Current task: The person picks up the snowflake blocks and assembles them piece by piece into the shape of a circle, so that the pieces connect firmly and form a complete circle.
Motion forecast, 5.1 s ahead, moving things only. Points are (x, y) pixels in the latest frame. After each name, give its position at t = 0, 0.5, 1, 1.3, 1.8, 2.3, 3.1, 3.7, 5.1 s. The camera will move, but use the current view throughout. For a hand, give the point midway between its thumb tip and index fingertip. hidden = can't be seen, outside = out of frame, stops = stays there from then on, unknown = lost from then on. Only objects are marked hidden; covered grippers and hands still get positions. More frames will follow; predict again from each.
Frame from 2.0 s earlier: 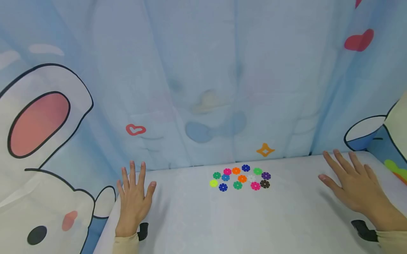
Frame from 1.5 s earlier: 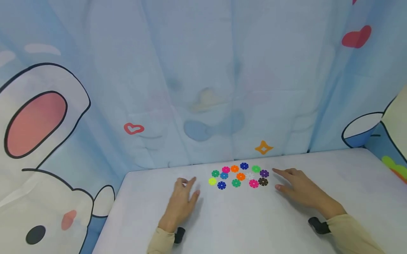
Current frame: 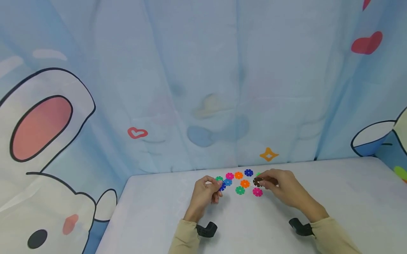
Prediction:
dark blue snowflake block: (222, 186) (230, 183) (235, 185) (236, 187) (236, 186) (217, 180) (187, 175) (186, 173) (209, 182)
brown snowflake block: (258, 181) (244, 179) (242, 181) (242, 184) (240, 183) (225, 177) (195, 172) (194, 172) (218, 181)
pink snowflake block: (258, 192) (258, 192) (258, 192) (258, 192) (258, 191) (258, 191) (260, 190) (245, 169) (229, 179)
left hand: (232, 182) (238, 179) (243, 183) (244, 183) (244, 182) (228, 177) (200, 171) (198, 170) (218, 177)
right hand: (269, 180) (258, 178) (256, 181) (255, 183) (253, 182) (264, 189) (268, 186) (255, 166) (240, 175)

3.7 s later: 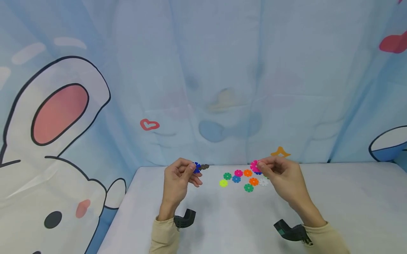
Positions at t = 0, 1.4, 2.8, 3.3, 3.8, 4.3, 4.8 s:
dark blue snowflake block: (196, 167) (220, 177) (226, 179) (225, 183) (216, 193) (209, 189) (209, 188)
brown snowflake block: (205, 167) (229, 177) (234, 180) (231, 180) (219, 186) (217, 184) (216, 183)
pink snowflake block: (256, 167) (240, 175) (244, 177) (237, 176) (222, 177) (211, 171) (210, 171)
left hand: (209, 165) (229, 173) (235, 177) (237, 174) (234, 179) (222, 171) (220, 170)
right hand: (267, 164) (252, 173) (256, 176) (250, 173) (242, 171) (231, 183) (236, 188)

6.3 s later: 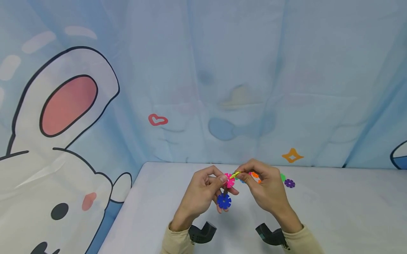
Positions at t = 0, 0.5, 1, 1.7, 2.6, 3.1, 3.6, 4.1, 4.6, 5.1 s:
dark blue snowflake block: (224, 201) (222, 198) (212, 191) (216, 190) (217, 193) (217, 196) (220, 198) (216, 200) (214, 198) (218, 199)
brown snowflake block: (226, 191) (222, 189) (212, 183) (214, 182) (218, 184) hidden hidden hidden (212, 190) (215, 193)
pink snowflake block: (229, 181) (224, 180) (214, 174) (214, 173) (220, 175) (222, 178) (223, 181) (220, 182) (211, 180) (213, 181)
yellow snowflake block: (235, 175) (228, 172) (219, 167) (217, 164) (226, 168) (228, 172) (229, 174) (225, 176) (214, 172) (214, 172)
green snowflake block: (235, 176) (235, 176) (235, 176) (240, 185) (238, 162) (235, 167) (235, 169) (232, 170) (219, 165) (217, 164)
left hand: (238, 179) (235, 176) (223, 171) (223, 167) (230, 170) (231, 174) (234, 176) (230, 175) (226, 165) (226, 166)
right hand: (246, 173) (242, 168) (246, 173) (247, 185) (250, 159) (246, 163) (247, 166) (244, 165) (246, 161) (252, 182)

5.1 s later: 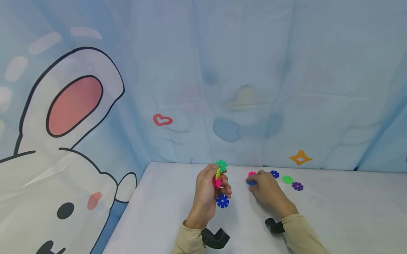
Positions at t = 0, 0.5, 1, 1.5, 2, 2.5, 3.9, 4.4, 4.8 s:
dark blue snowflake block: (223, 201) (227, 204) (229, 211) (232, 216) (233, 219) (233, 210) (240, 195) (237, 200) (237, 209)
brown snowflake block: (219, 195) (222, 198) (226, 201) (229, 205) (230, 207) (227, 201) (232, 192) (229, 195) (230, 202)
pink snowflake block: (218, 183) (220, 186) (222, 191) (227, 195) (227, 197) (223, 192) (223, 188) (221, 190) (223, 196)
yellow snowflake block: (218, 174) (218, 176) (221, 180) (225, 185) (223, 184) (221, 183) (219, 180) (218, 182) (221, 187)
green snowflake block: (221, 166) (220, 167) (224, 171) (229, 175) (229, 177) (225, 174) (218, 172) (217, 173) (221, 178)
light blue snowflake block: (251, 183) (254, 187) (244, 165) (238, 170) (236, 172) (231, 168) (218, 164) (219, 166) (226, 171)
pink snowflake block: (252, 174) (252, 174) (252, 174) hidden hidden hidden (250, 186) (247, 174) (243, 163)
left hand: (231, 168) (230, 169) (232, 172) (237, 175) (238, 176) (232, 173) (228, 165) (227, 168) (231, 173)
right hand: (258, 184) (260, 187) (255, 164) (251, 168) (249, 170) (247, 164) (259, 186) (257, 172) (255, 160)

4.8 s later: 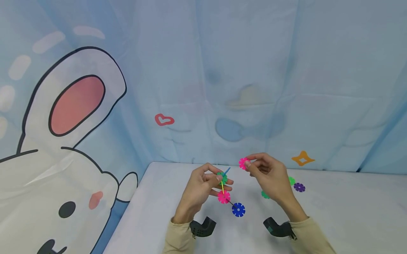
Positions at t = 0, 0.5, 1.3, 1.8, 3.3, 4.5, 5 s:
dark blue snowflake block: (238, 210) (240, 212) (236, 206) (234, 203) (237, 215) (239, 219) (244, 228)
brown snowflake block: (231, 203) (233, 206) (231, 202) (230, 200) (229, 209) (230, 214) (235, 222)
pink snowflake block: (224, 197) (226, 199) (225, 196) (226, 196) (222, 203) (222, 208) (226, 215)
yellow snowflake block: (223, 188) (225, 189) (226, 189) (226, 190) (219, 195) (218, 200) (223, 206)
green snowflake block: (223, 179) (225, 180) (227, 180) (228, 179) (220, 185) (218, 189) (223, 194)
light blue snowflake block: (227, 171) (231, 172) (234, 175) (235, 176) (221, 176) (218, 181) (224, 185)
pink snowflake block: (244, 164) (239, 167) (241, 167) (243, 169) (226, 169) (222, 172) (229, 176)
green snowflake block: (265, 194) (265, 194) (265, 194) (265, 194) (265, 194) (257, 178) (242, 171)
left hand: (232, 173) (236, 175) (239, 176) (240, 177) (234, 169) (230, 168) (237, 171)
right hand: (256, 161) (251, 163) (254, 162) (255, 164) (264, 162) (266, 179) (254, 171)

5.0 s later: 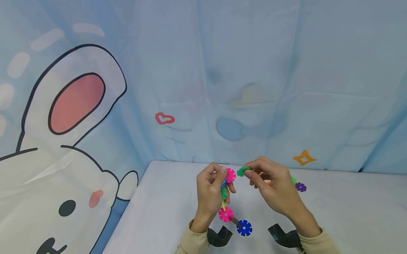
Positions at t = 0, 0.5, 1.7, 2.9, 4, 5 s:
dark blue snowflake block: (244, 228) (244, 230) (232, 218) (236, 221) (237, 209) (243, 221)
brown snowflake block: (235, 222) (235, 223) (223, 212) (228, 215) (230, 209) (235, 219)
pink snowflake block: (226, 214) (226, 216) (215, 206) (220, 209) (226, 206) (227, 214)
yellow snowflake block: (223, 205) (223, 206) (211, 197) (217, 201) hidden hidden
green snowflake block: (224, 194) (224, 195) (208, 188) (217, 192) (212, 191) (222, 197)
light blue snowflake block: (225, 184) (225, 185) (209, 180) (218, 184) hidden hidden
pink snowflake block: (230, 176) (230, 177) (212, 172) (224, 177) (229, 180) (227, 183)
green snowflake block: (243, 171) (241, 173) (220, 167) (233, 174) (237, 178) (235, 178)
orange snowflake block: (265, 176) (265, 176) (265, 176) (264, 185) (250, 174) (244, 176)
left hand: (238, 171) (239, 172) (221, 168) (235, 170) (237, 176) (237, 173)
right hand: (254, 171) (252, 174) (278, 166) (272, 183) (259, 174) (253, 170)

